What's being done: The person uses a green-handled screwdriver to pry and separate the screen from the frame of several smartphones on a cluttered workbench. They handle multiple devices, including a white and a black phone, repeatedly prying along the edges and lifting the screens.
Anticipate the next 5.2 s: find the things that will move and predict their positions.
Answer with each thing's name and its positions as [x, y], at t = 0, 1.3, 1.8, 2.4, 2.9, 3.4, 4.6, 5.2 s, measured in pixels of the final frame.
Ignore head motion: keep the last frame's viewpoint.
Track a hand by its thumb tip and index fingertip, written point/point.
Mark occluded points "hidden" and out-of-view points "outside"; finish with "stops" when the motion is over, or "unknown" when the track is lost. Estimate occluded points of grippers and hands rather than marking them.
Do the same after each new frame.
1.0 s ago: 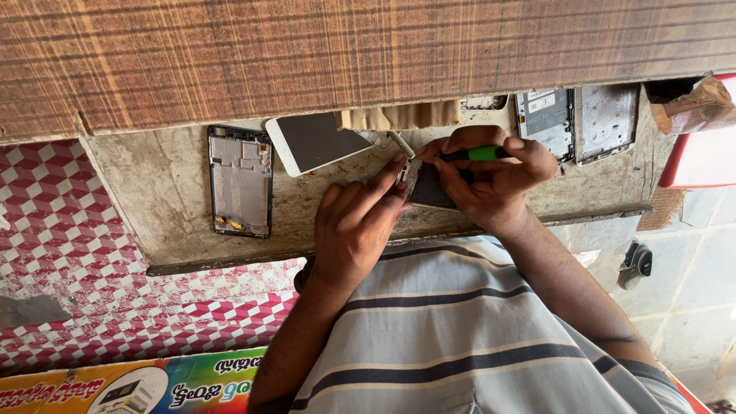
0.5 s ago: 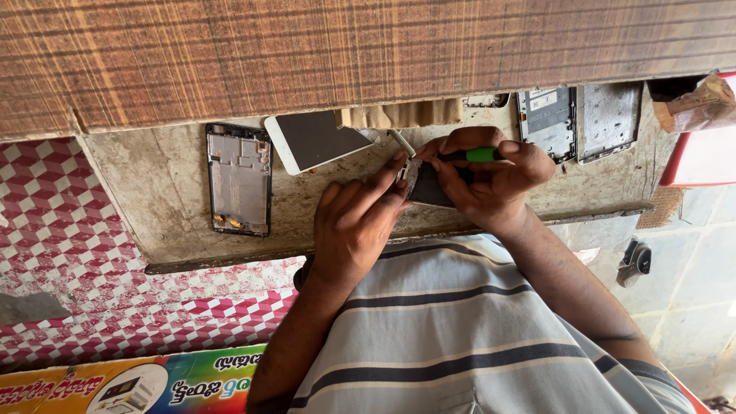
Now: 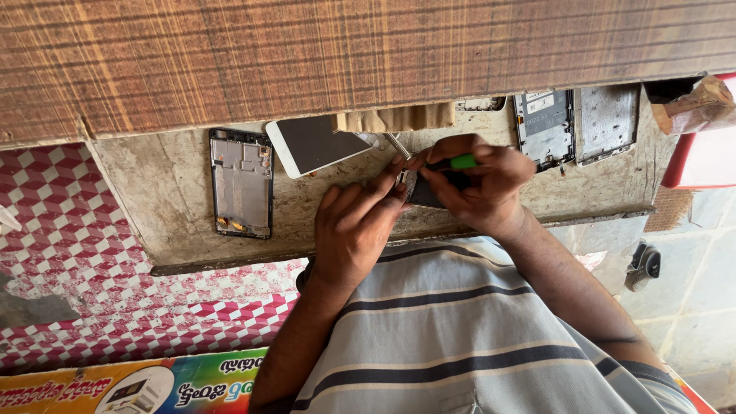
green-handled screwdriver: [455, 163] [468, 149] [466, 151] [463, 155] [464, 154] [468, 151] [468, 154] [465, 156]
left hand: [408, 198]/[394, 203] [406, 199]/[391, 203] [406, 200]/[393, 200] [407, 201]/[395, 197] [408, 207]/[400, 186] [409, 207]/[386, 160] stops
right hand: [432, 164]/[486, 147] [438, 159]/[494, 133] stops

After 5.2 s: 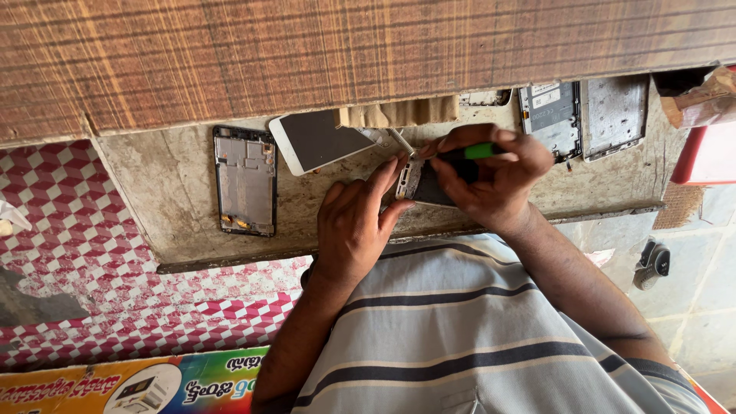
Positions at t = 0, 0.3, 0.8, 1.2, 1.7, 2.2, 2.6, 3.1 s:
right hand: [438, 159]/[498, 133] [438, 160]/[499, 133] [437, 158]/[494, 141] [432, 155]/[488, 141] [431, 157]/[484, 138] [438, 153]/[496, 121] [438, 154]/[494, 136] [438, 155]/[493, 143]

